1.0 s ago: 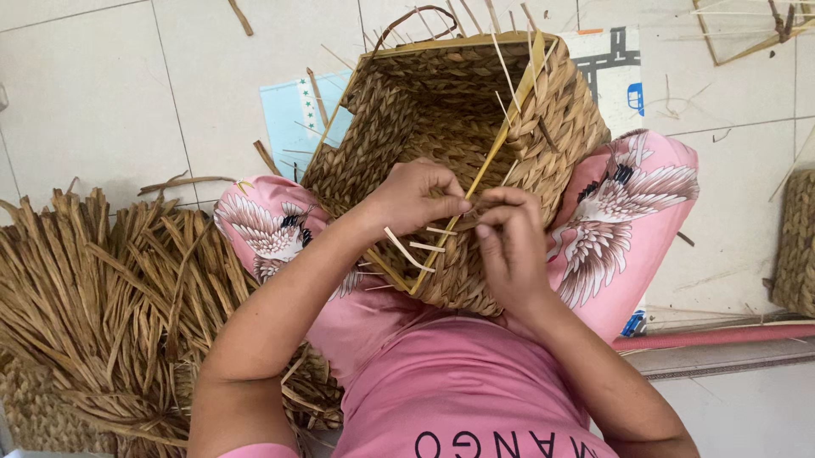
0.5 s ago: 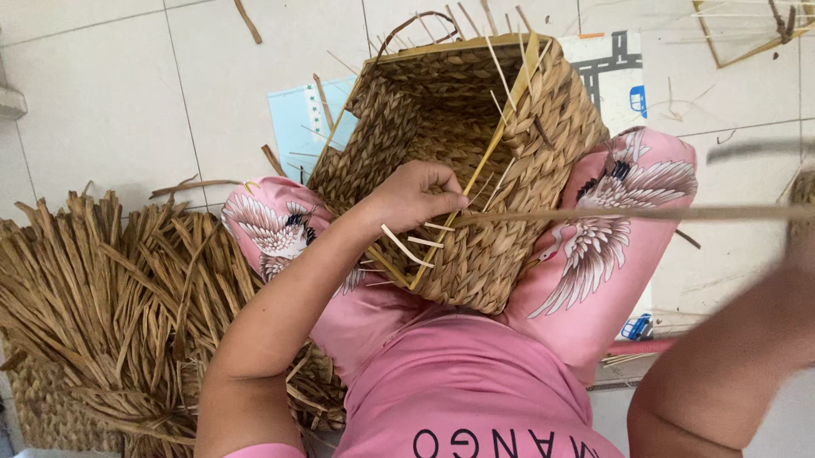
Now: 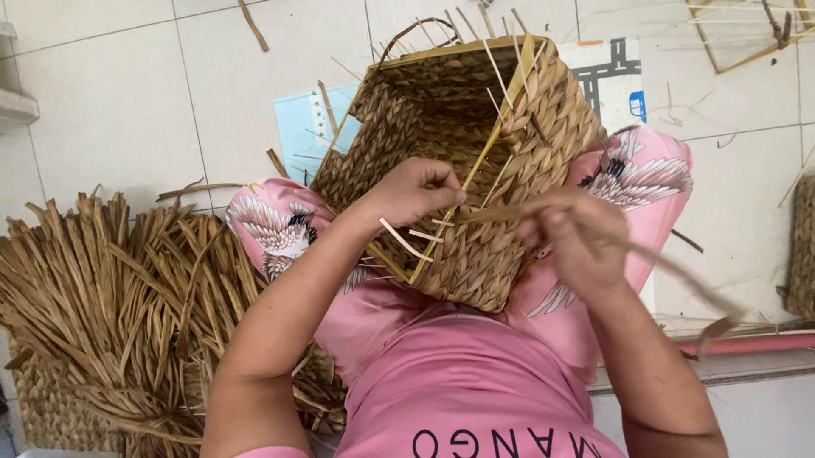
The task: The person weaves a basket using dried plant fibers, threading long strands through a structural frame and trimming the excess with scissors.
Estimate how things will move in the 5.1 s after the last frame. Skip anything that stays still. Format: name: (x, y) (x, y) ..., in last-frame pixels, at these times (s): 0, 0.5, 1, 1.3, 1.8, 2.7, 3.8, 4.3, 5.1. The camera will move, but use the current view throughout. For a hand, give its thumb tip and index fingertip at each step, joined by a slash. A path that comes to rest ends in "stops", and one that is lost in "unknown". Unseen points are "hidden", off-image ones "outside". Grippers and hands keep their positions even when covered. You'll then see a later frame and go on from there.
long dried fiber strand: (592, 229) (617, 162) (517, 212) (464, 238) (514, 210) (520, 224) (514, 225) (491, 246) (455, 232)
left hand: (461, 198)/(452, 203) (453, 197)/(445, 207) (441, 258)/(436, 235) (449, 238)/(443, 223) (441, 240)/(438, 233) (398, 272)/(435, 243) (404, 238)/(403, 227) (419, 248)/(432, 237) (403, 268)/(411, 258)
right hand: (545, 202)/(524, 201) (682, 157)/(664, 170) unknown

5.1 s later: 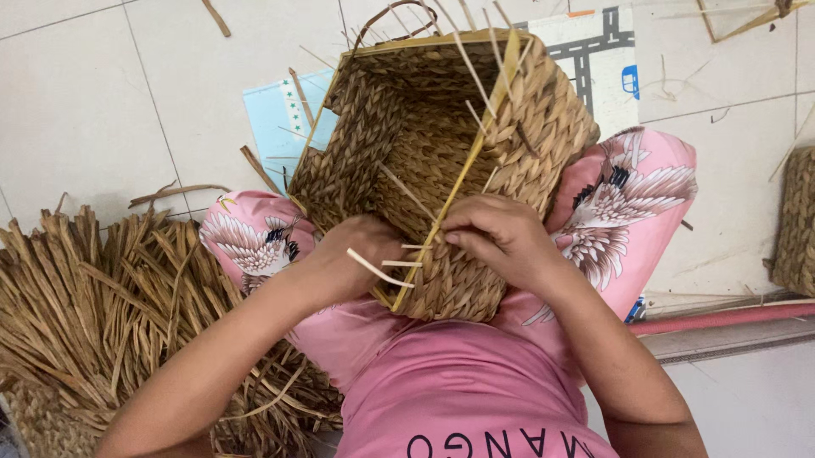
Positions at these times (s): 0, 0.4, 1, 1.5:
woven fiber basket: (443, 168) (444, 166) (420, 161) (348, 174)
left hand: (394, 274)/(401, 262) (380, 291)/(397, 271) (361, 157)/(371, 156) (283, 168)/(288, 165)
right hand: (450, 239)/(445, 224) (434, 232)/(444, 211) (561, 228)/(561, 219) (514, 238)/(520, 240)

